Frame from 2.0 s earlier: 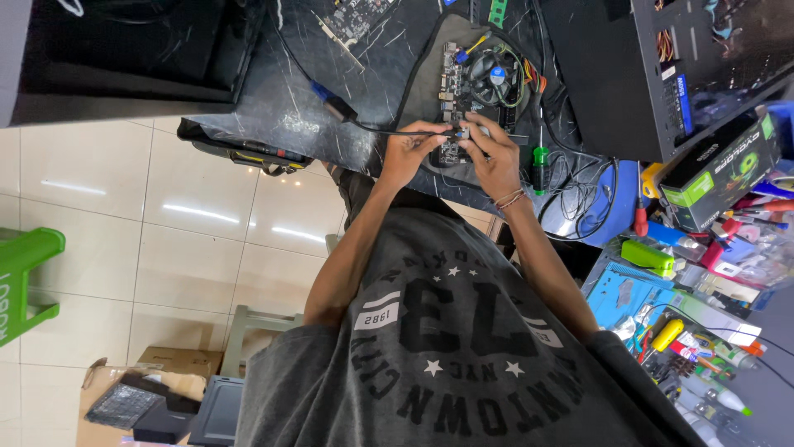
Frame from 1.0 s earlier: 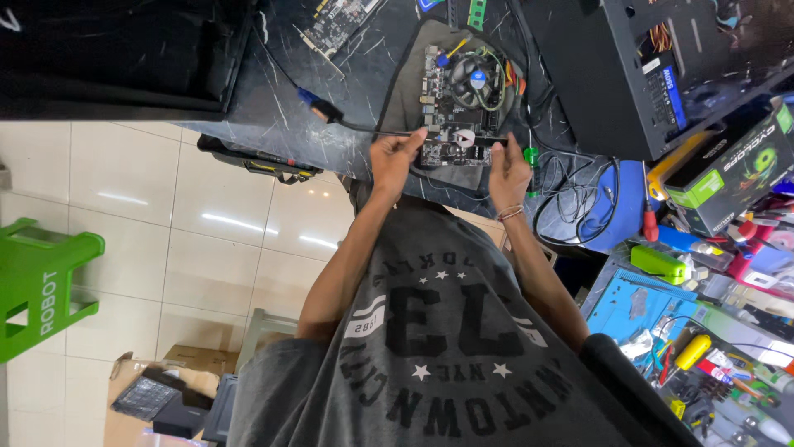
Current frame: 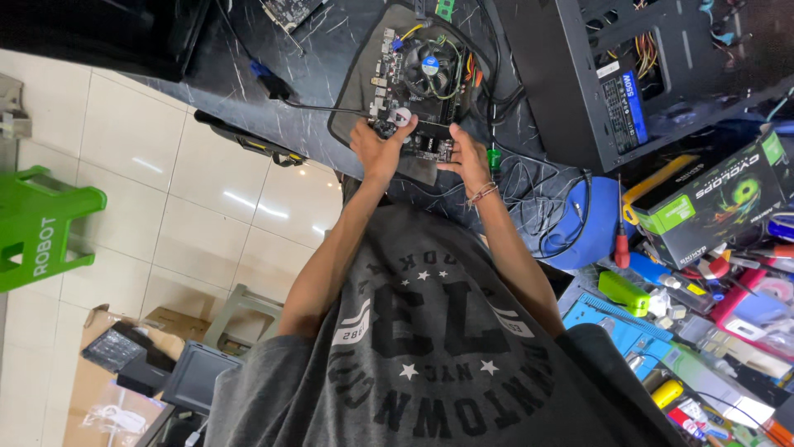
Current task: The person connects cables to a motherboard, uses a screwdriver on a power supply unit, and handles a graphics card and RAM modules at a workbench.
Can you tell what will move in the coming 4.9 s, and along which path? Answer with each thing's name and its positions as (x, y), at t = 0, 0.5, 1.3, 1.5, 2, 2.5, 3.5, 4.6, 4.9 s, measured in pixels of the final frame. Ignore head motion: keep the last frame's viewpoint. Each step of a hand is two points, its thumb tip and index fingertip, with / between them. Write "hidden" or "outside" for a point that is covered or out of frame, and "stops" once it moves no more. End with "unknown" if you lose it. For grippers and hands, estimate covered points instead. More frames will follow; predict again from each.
black power cord: (583, 217) (583, 217) (583, 217) (583, 217) (559, 219) (541, 207) (546, 203) (600, 217) (600, 217)
left hand: (419, 122)/(371, 119) (420, 122)/(374, 117) (416, 178)/(421, 187) (455, 193)/(457, 203) (594, 198)/(578, 167) (630, 159)/(588, 127) (621, 161)/(570, 125) (498, 181)/(502, 169) (489, 181)/(479, 166)
right hand: (453, 127)/(448, 137) (455, 127)/(451, 138) (454, 191)/(455, 186) (493, 208)/(490, 201) (591, 179)/(605, 170) (588, 182)/(599, 179) (587, 174)/(593, 171) (527, 203)/(533, 194) (492, 200)/(502, 182)

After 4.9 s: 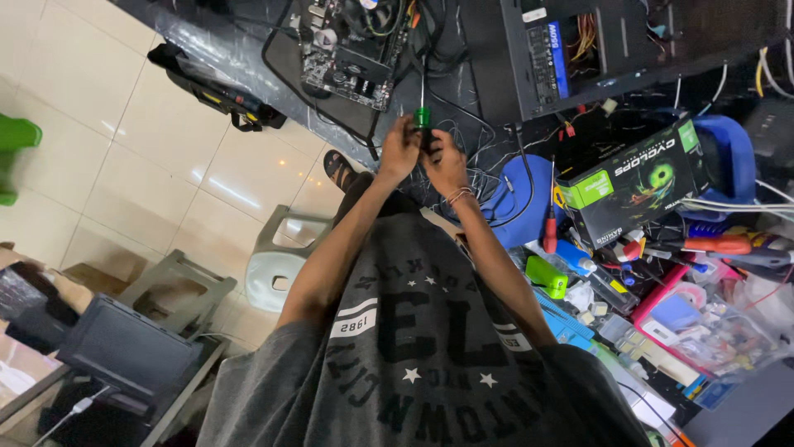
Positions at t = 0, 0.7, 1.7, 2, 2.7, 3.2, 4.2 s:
green and black screwdriver: (423, 120) (434, 129) (398, 99) (394, 94) (419, 152) (424, 114) (431, 105)
left hand: (420, 132)/(413, 117) (412, 119)/(418, 118) (355, 120)/(362, 125) (357, 121)/(364, 125) (404, 146)/(413, 132) (403, 150)/(404, 137) (391, 95)/(420, 163)
right hand: (420, 152)/(431, 134) (417, 138)/(433, 116) (392, 75)/(393, 69) (386, 66)/(389, 62) (410, 165)/(423, 151) (404, 138)/(411, 123) (415, 147)/(405, 135)

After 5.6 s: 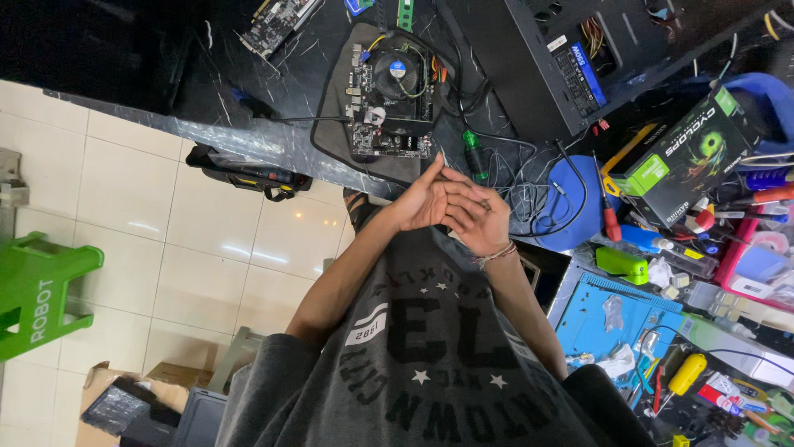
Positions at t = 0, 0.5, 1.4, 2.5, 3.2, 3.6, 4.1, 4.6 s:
left hand: (438, 153)/(482, 198) (440, 154)/(484, 199) (400, 178)/(421, 184) (276, 140)/(263, 168) stops
right hand: (470, 185)/(450, 171) (472, 184)/(448, 168) (423, 170)/(405, 173) (294, 139)/(313, 157) (284, 138)/(304, 153) stops

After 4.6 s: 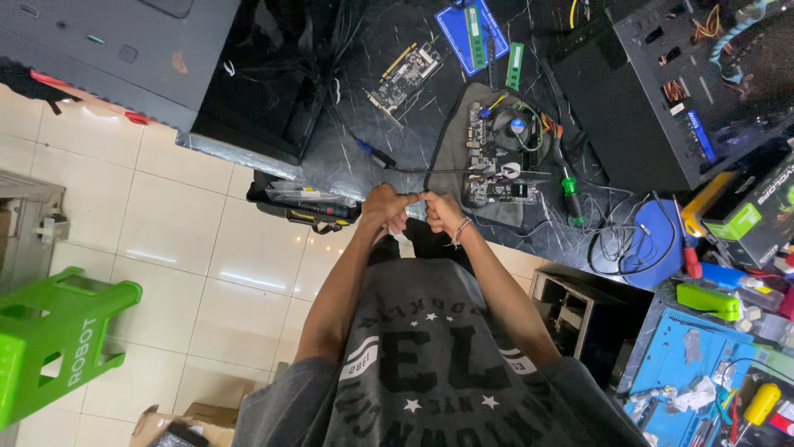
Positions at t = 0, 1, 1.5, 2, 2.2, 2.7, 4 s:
black power cord: (671, 240) (671, 240) (671, 240) (671, 240) (671, 240) (671, 240) (651, 233)
left hand: (422, 199)/(407, 220) (421, 199)/(407, 221) (419, 201)/(407, 220) (446, 217)/(441, 232) (482, 230)/(477, 239) (629, 250)/(632, 231) (648, 203)/(693, 170)
right hand: (419, 193)/(437, 207) (419, 194)/(436, 208) (418, 195)/(436, 208) (439, 219)/(445, 229) (479, 235)/(475, 237) (649, 239)/(642, 234) (668, 180)/(659, 193)

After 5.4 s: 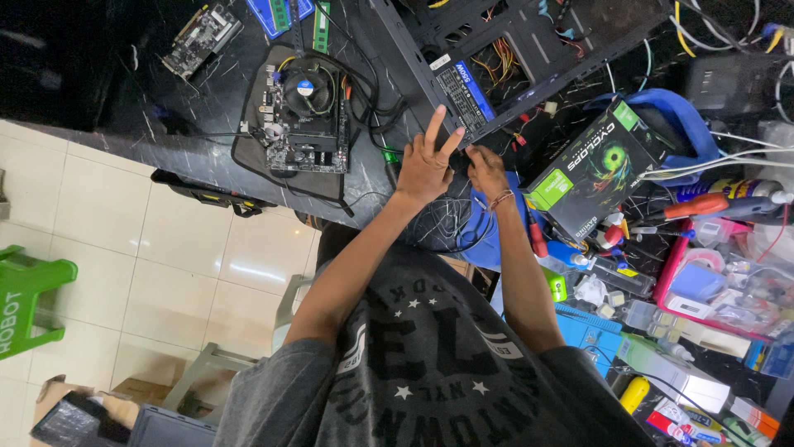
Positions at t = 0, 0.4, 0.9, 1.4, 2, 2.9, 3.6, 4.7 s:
left hand: (449, 171)/(462, 128) (449, 171)/(462, 129) (449, 171)/(461, 129) (448, 169)/(460, 128) (449, 167)/(459, 127) (448, 171)/(449, 129) (369, 188)/(373, 187) (217, 130)/(221, 120)
right hand: (468, 146)/(463, 157) (469, 147)/(464, 158) (468, 147)/(462, 155) (466, 147)/(460, 154) (466, 147)/(460, 153) (472, 175)/(480, 160) (387, 182)/(388, 176) (231, 138)/(237, 121)

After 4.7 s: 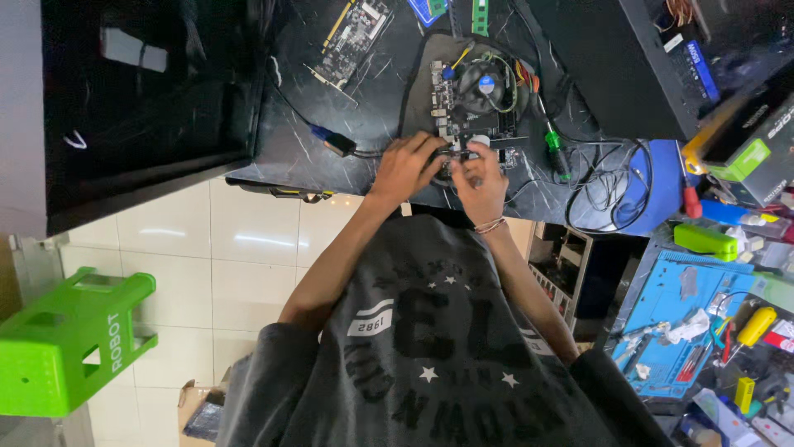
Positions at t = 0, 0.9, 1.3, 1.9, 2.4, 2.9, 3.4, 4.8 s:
left hand: (445, 157)/(446, 144) (448, 154)/(446, 146) (445, 153)/(447, 146) (445, 150)/(447, 149) (443, 150)/(446, 146) (434, 149)/(440, 145) (421, 129)/(425, 113) (506, 77)/(514, 50)
right hand: (457, 162)/(469, 145) (454, 155)/(458, 142) (454, 155)/(458, 142) (454, 155)/(458, 142) (454, 154)/(459, 141) (453, 152)/(457, 139) (547, 146)/(537, 142) (523, 61)/(528, 87)

